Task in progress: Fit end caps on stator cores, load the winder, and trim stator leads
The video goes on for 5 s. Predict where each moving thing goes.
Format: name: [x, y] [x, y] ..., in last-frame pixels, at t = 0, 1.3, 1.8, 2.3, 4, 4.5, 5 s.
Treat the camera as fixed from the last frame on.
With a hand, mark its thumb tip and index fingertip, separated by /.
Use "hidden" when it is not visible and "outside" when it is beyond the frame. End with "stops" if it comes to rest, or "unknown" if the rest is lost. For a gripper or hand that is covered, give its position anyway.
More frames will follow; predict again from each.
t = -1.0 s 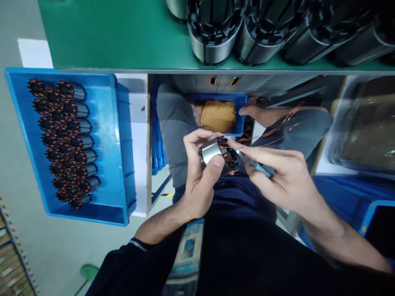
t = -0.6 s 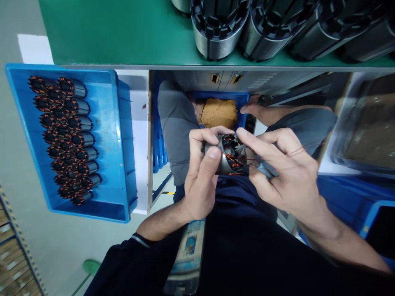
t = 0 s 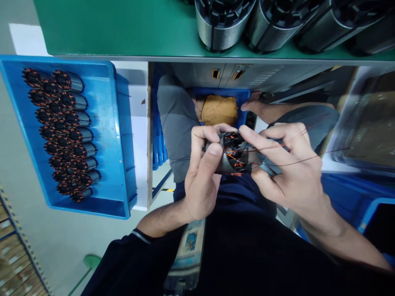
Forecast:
copper-wound stator: [231, 153] [185, 147] [86, 205] [91, 194] hidden hidden hidden
blue-handled wire cutters: [256, 162] [247, 131] [204, 141] [157, 153] outside stops
left hand: [224, 141]/[216, 145] [188, 147]/[188, 135] [98, 203]/[85, 199] [97, 196]/[81, 193] [180, 162]/[174, 149] [342, 187]/[303, 168] outside
right hand: [256, 160]/[240, 126] [241, 143]/[230, 135] unknown

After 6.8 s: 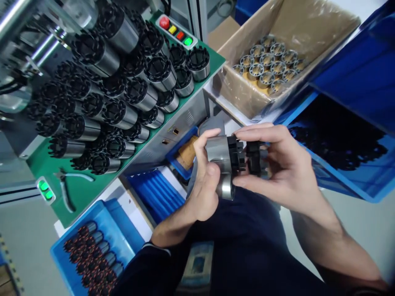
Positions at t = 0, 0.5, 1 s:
steel stator core: [218, 154] [221, 152] [232, 156]
steel stator core: [226, 188] [229, 185] [236, 188]
black plastic end cap: [236, 155] [239, 154] [251, 157]
black plastic end cap: [256, 158] [269, 160] [282, 164]
left hand: [211, 162]/[218, 129] [217, 156]/[223, 132] [231, 161]/[237, 136]
right hand: [230, 180]/[238, 139] [235, 178]/[242, 135] [241, 182]/[253, 140]

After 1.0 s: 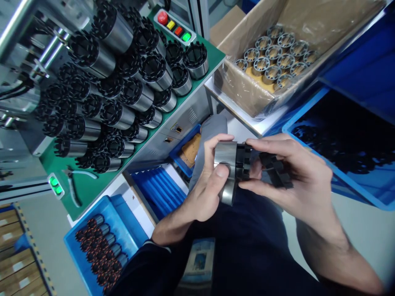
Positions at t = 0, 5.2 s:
black plastic end cap: [244, 161] [212, 161]
left hand: [222, 165]/[232, 138] [224, 164]/[227, 146]

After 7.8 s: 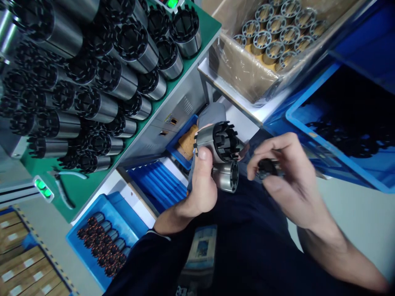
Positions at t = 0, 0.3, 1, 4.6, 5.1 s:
black plastic end cap: [267, 169] [239, 175] [229, 175] hidden hidden
right hand: [259, 183]/[259, 160] [225, 200]/[236, 161] [227, 199]/[236, 165] unknown

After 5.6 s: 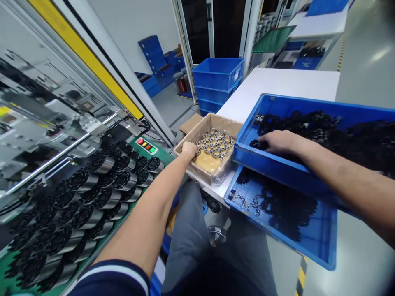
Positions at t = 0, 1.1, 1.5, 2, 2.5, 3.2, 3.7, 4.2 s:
steel stator core: hidden [180, 148] [140, 211] [118, 269] [127, 262] [128, 263] [131, 264] [137, 257]
steel stator core: hidden [189, 159] [140, 241] [132, 269] outside hidden hidden outside
black plastic end cap: hidden hidden [236, 172] [134, 268] [138, 266] [146, 260] [149, 262] [150, 258]
black plastic end cap: hidden hidden hidden [145, 266] [149, 256] [159, 259] [161, 265] [161, 261]
left hand: [202, 155]/[200, 149] [187, 152]/[196, 142] [112, 231]/[150, 187] outside/[121, 239] outside/[141, 228] outside/[139, 233] outside/[143, 232] [119, 289]/[152, 228]
right hand: [254, 148]/[259, 142] [270, 123]/[274, 116] [230, 173]/[234, 146] [138, 273]/[133, 256] outside/[134, 258] [145, 293]/[143, 260] outside/[147, 264] [146, 295]/[148, 258]

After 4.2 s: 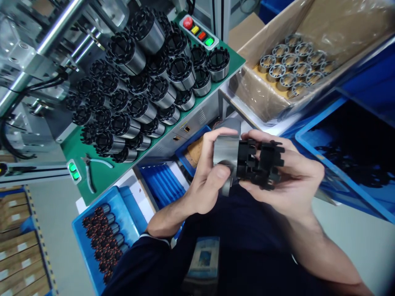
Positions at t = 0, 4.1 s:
steel stator core: [226, 154] [242, 175]
steel stator core: [226, 187] [240, 198]
left hand: [226, 175]/[232, 133] [236, 166]/[247, 179]
right hand: [232, 189]/[256, 156] [322, 154]/[326, 143]

